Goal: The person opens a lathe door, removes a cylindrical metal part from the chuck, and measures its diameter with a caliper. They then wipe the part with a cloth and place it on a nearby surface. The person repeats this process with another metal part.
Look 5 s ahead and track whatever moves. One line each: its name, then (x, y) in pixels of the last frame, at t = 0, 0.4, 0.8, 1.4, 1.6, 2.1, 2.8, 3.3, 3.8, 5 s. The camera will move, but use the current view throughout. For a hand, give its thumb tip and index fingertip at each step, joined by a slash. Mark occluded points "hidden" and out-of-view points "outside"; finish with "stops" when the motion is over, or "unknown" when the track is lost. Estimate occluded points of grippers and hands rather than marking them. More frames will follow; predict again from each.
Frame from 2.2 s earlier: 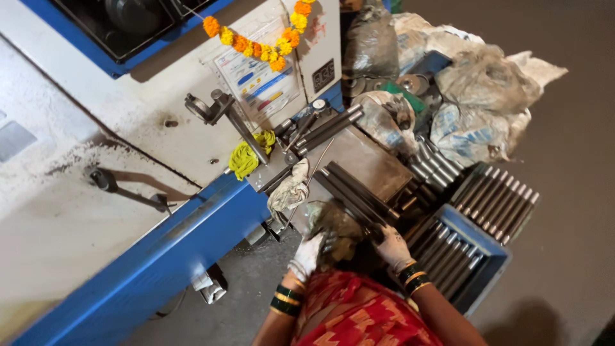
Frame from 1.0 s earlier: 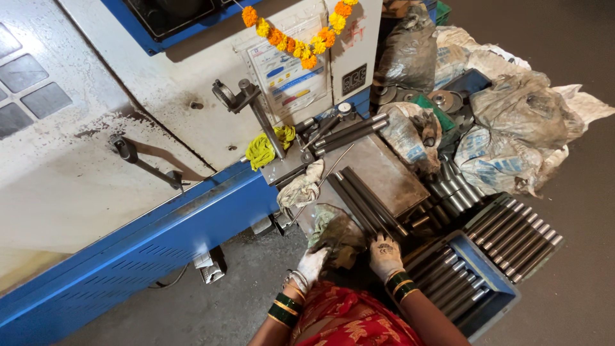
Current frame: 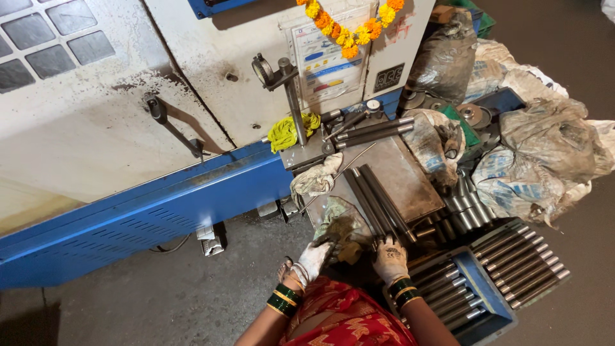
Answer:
left hand: (325, 238)/(333, 229) (323, 234)/(335, 230) (324, 234)/(334, 228) (314, 240)/(324, 228) (306, 236)/(318, 227) (280, 205)/(281, 198) (170, 119)/(158, 106) (191, 115)/(184, 105) stops
right hand: (373, 258)/(380, 245) (373, 260)/(382, 244) (374, 259)/(382, 244) (371, 256)/(381, 242) (370, 250)/(381, 242) (331, 220)/(327, 208) (224, 82)/(217, 68) (246, 88)/(252, 80) (249, 88)/(251, 82) (242, 89)/(244, 84)

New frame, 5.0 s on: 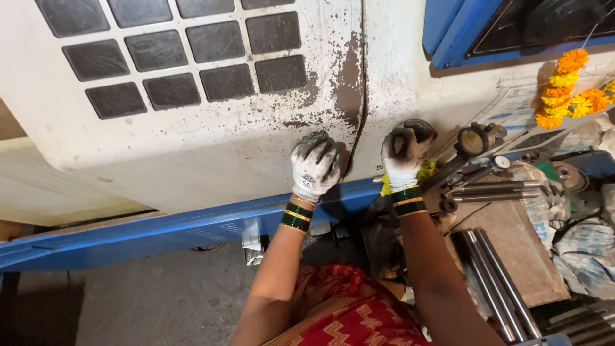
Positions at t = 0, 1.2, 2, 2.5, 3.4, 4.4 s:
right hand: (392, 135)/(398, 131) (388, 135)/(397, 131) (388, 135)/(396, 132) (398, 132)/(418, 120) (392, 132)/(396, 132) (390, 135)/(395, 132)

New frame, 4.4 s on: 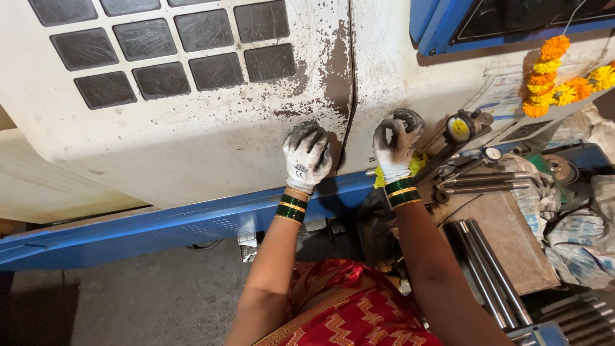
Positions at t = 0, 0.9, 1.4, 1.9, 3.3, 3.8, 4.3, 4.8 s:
right hand: (381, 128)/(386, 125) (380, 130)/(384, 127) (380, 130)/(385, 125) (390, 116)/(413, 108) (393, 115)/(402, 109) (393, 115)/(403, 110) (392, 117)/(407, 110) (392, 117)/(407, 107)

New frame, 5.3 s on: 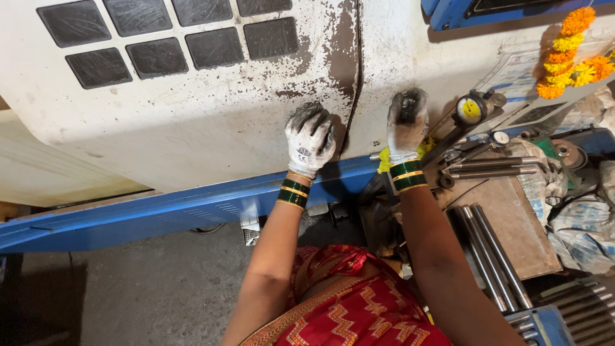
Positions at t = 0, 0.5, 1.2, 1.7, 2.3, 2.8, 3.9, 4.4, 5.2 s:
right hand: (400, 97)/(412, 90) (399, 97)/(410, 93) (398, 98)/(415, 91) (398, 98)/(414, 89) (398, 97)/(417, 88) (398, 97)/(416, 89) (398, 98)/(414, 91) (400, 95)/(416, 88) (397, 94)/(432, 84)

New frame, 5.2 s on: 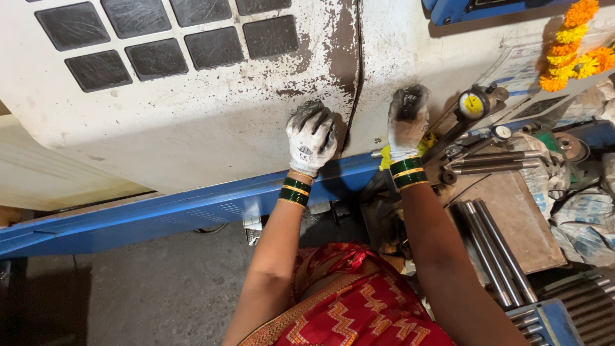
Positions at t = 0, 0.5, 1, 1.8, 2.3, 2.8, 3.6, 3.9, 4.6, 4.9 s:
left hand: (333, 133)/(331, 119) (333, 133)/(331, 119) (332, 129)/(330, 118) (332, 130)/(330, 118) (331, 130)/(331, 118) (332, 130)/(331, 119) (326, 132)/(331, 119) stops
right hand: (397, 91)/(432, 79) (397, 93)/(424, 84) (397, 93)/(410, 89) (397, 94)/(410, 91) (396, 96)/(409, 92) (399, 93)/(408, 92) (396, 94)/(411, 87) stops

